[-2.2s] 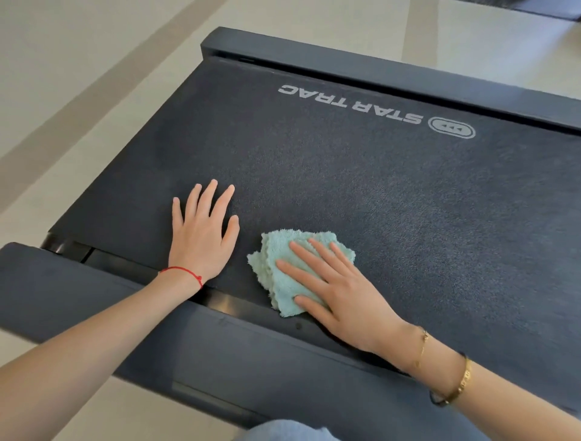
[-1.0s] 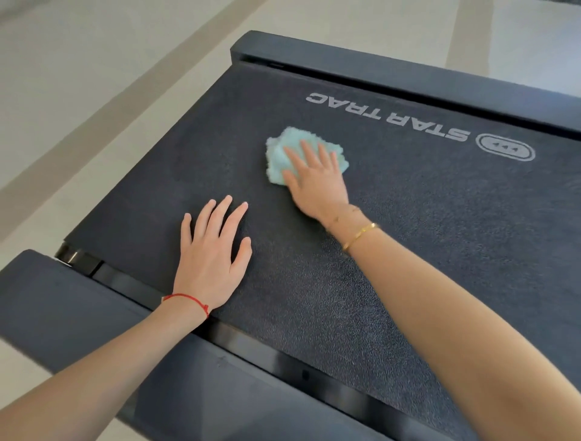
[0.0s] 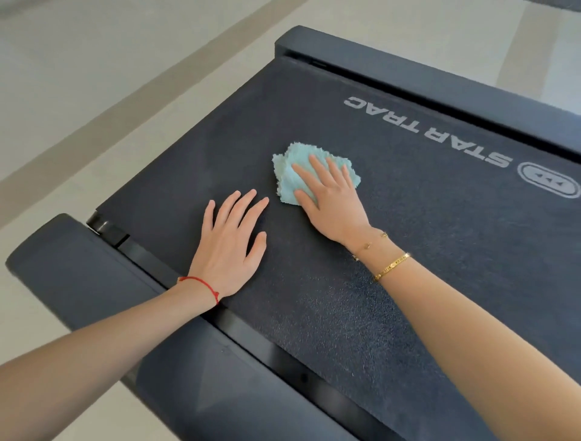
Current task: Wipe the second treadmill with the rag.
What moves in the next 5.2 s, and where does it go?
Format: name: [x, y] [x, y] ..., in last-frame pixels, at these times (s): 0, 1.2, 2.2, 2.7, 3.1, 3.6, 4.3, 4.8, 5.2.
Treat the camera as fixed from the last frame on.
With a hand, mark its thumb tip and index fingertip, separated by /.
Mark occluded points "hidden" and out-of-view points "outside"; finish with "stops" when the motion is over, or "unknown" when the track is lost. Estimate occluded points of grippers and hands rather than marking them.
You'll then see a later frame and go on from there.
light green rag: [311, 173] [261, 190] [263, 155] [233, 135] [300, 158] [252, 156] [293, 173] [234, 203] [189, 158]
left hand: [260, 232]/[262, 201] [164, 196]/[182, 173] [166, 197]/[183, 177] [167, 196]/[182, 173] [167, 197]/[183, 175] [166, 196]/[182, 174] [179, 197]/[191, 173] [143, 200]/[162, 191] [81, 165]/[103, 164]
right hand: [300, 191]/[298, 167] [247, 207]/[253, 180] [248, 167]/[259, 146] [219, 148]/[226, 129] [287, 171]/[299, 149] [238, 171]/[246, 149] [276, 188]/[289, 166] [221, 214]/[237, 203] [185, 167]/[198, 162]

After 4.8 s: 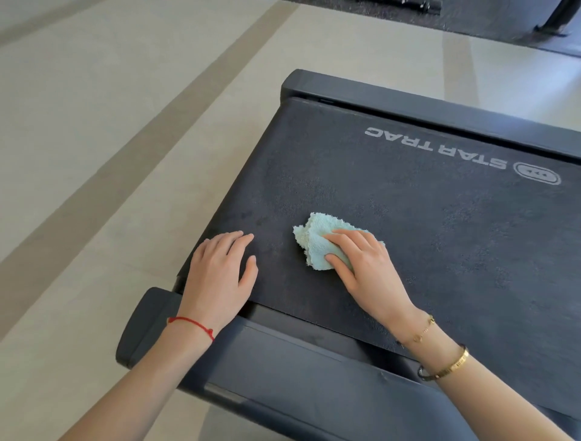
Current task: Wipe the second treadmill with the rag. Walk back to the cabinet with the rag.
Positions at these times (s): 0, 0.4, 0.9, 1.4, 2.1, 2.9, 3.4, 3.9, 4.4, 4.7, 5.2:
light green rag: [332, 241] [294, 209] hidden hidden hidden hidden hidden hidden hidden hidden hidden
left hand: [251, 256]/[249, 243] [200, 236]/[201, 229] unknown
right hand: [330, 253]/[328, 240] [300, 219]/[299, 211] unknown

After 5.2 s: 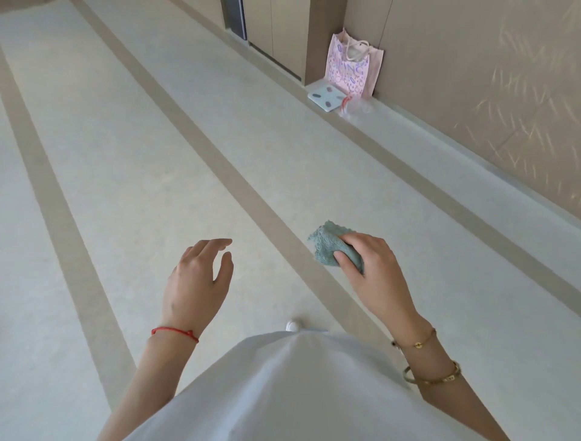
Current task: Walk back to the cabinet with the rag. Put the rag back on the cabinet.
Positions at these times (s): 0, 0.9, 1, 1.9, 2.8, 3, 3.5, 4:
light green rag: [334, 246] [283, 49] [283, 43] outside outside outside outside outside
left hand: [224, 255]/[230, 244] [213, 45]/[216, 44] [218, 35]/[221, 34] outside outside outside outside outside
right hand: [340, 252]/[338, 243] [285, 51]/[286, 50] [285, 44]/[286, 43] outside outside outside outside outside

